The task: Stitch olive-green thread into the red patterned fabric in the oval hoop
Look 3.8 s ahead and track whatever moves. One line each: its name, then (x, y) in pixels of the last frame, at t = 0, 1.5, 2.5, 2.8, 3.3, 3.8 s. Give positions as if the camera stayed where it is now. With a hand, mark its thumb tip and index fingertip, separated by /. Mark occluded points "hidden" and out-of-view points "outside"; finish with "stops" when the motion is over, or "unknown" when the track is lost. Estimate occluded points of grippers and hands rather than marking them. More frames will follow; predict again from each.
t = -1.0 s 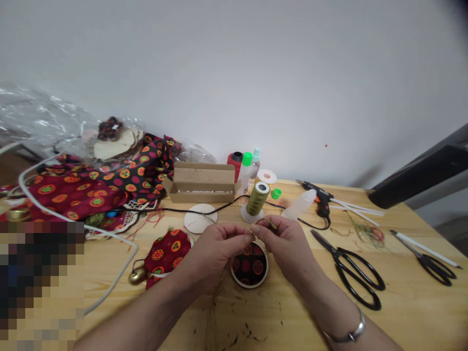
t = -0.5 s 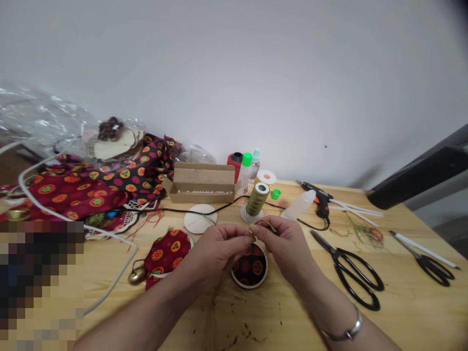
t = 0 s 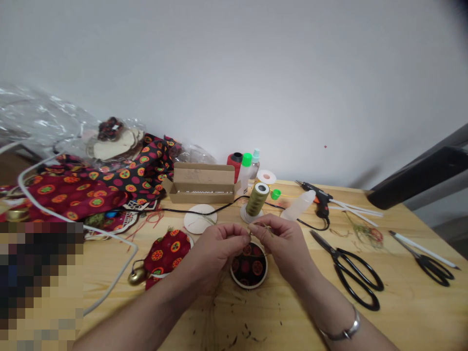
left hand: (254, 238)/(253, 240) (253, 234)/(255, 235) (255, 238)/(254, 245) (253, 234)/(258, 235) (253, 235)/(255, 240) (256, 248)/(263, 254)
right hand: (251, 226)/(252, 230) (250, 227)/(251, 233) (256, 227)/(256, 233) (257, 225)/(258, 230) (260, 220)/(259, 225) (259, 220)/(262, 227)

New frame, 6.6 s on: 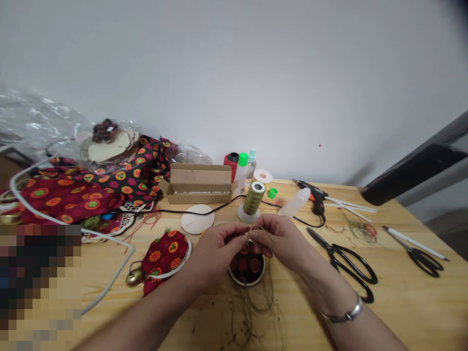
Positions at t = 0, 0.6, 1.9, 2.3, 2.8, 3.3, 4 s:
left hand: (253, 236)/(262, 231) (253, 239)/(254, 245) (252, 239)/(256, 243) (252, 240)/(258, 242) (251, 235)/(248, 246) (250, 235)/(250, 243) (252, 236)/(254, 240)

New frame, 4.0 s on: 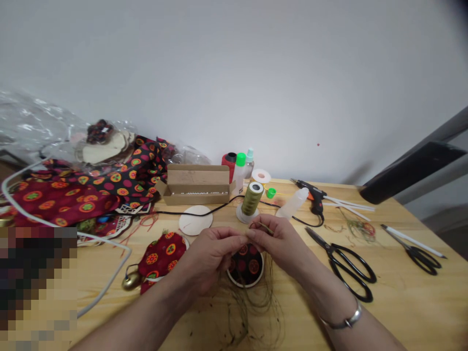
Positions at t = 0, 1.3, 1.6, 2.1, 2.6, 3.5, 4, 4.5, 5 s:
length of olive-green thread: (254, 289) (230, 235) (242, 291) (244, 296) (244, 296) (244, 294) stops
left hand: (250, 238)/(251, 241) (238, 221)/(226, 234) (243, 227)/(239, 237) (250, 236)/(252, 241) (253, 239)/(258, 237) (249, 235)/(251, 238) (250, 239)/(254, 239) (251, 240)/(254, 243) (247, 236)/(248, 241)

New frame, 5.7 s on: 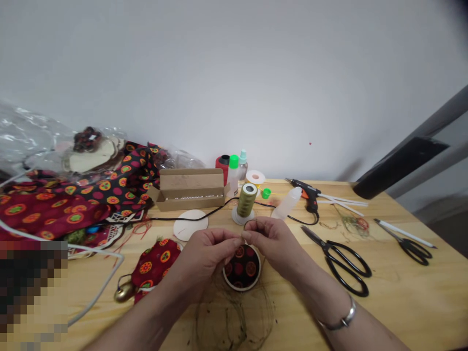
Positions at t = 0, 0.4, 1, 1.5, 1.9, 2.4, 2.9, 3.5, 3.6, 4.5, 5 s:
length of olive-green thread: (240, 297) (240, 297) (238, 297) (241, 298) (239, 298) (238, 297) (239, 298) (239, 298) (239, 298) (237, 295) (224, 284)
left hand: (245, 240)/(247, 246) (243, 237)/(246, 242) (244, 241)/(248, 242) (249, 253)/(257, 260) (227, 230)/(227, 225) (237, 250)/(242, 221) (240, 235)/(247, 236) (243, 240)/(246, 245) (244, 240)/(245, 247) (238, 233)/(239, 237) (234, 227)/(233, 237)
right hand: (243, 234)/(249, 240) (247, 229)/(250, 238) (248, 222)/(250, 233) (247, 221)/(251, 228) (244, 225)/(250, 233) (240, 234)/(244, 238) (240, 233)/(244, 239) (241, 232)/(245, 237) (240, 233)/(245, 238) (239, 232)/(238, 232) (242, 235)/(239, 247)

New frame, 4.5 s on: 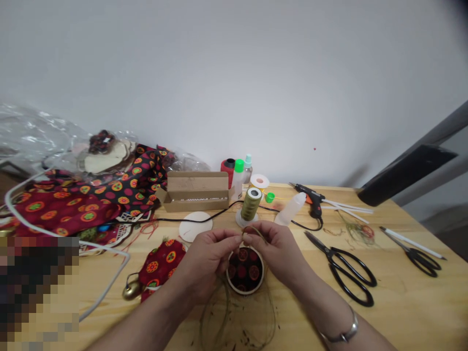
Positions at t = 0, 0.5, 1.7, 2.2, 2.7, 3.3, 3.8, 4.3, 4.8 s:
length of olive-green thread: (241, 298) (228, 287) (235, 240) (225, 288) (226, 292) stops
left hand: (243, 237)/(244, 241) (239, 230)/(238, 240) (236, 228)/(224, 237) (243, 236)/(242, 240) (246, 237)/(249, 240) (249, 240)/(252, 243) (249, 242)/(251, 246) stops
right hand: (245, 235)/(243, 235) (247, 239)/(243, 250) (228, 332)/outside (242, 237)/(244, 230) (242, 236)/(245, 234) (246, 234)/(251, 240) (249, 231)/(256, 239) (249, 231)/(256, 238) (248, 233)/(254, 242)

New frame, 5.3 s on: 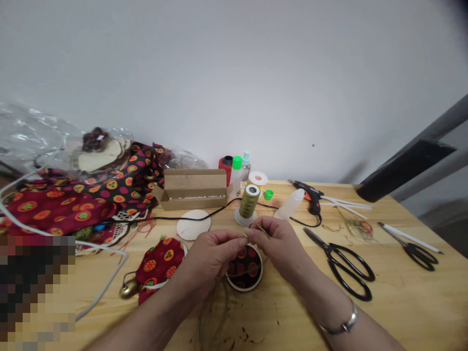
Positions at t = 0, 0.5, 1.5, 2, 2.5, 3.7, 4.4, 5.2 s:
length of olive-green thread: (224, 292) (224, 293) (224, 292) (223, 294) (250, 243) (251, 240) (280, 223) (264, 272)
left hand: (248, 238)/(251, 242) (248, 240)/(250, 244) (243, 238)/(243, 244) (251, 246)/(251, 253) (246, 254)/(255, 247) (244, 249)/(249, 250) (216, 241)/(218, 250) (242, 236)/(248, 226)
right hand: (246, 231)/(252, 239) (246, 232)/(252, 240) (251, 230)/(252, 232) (251, 230)/(252, 233) (249, 227)/(253, 231) (257, 219)/(265, 224) (368, 208)/(385, 218) (249, 228)/(258, 234)

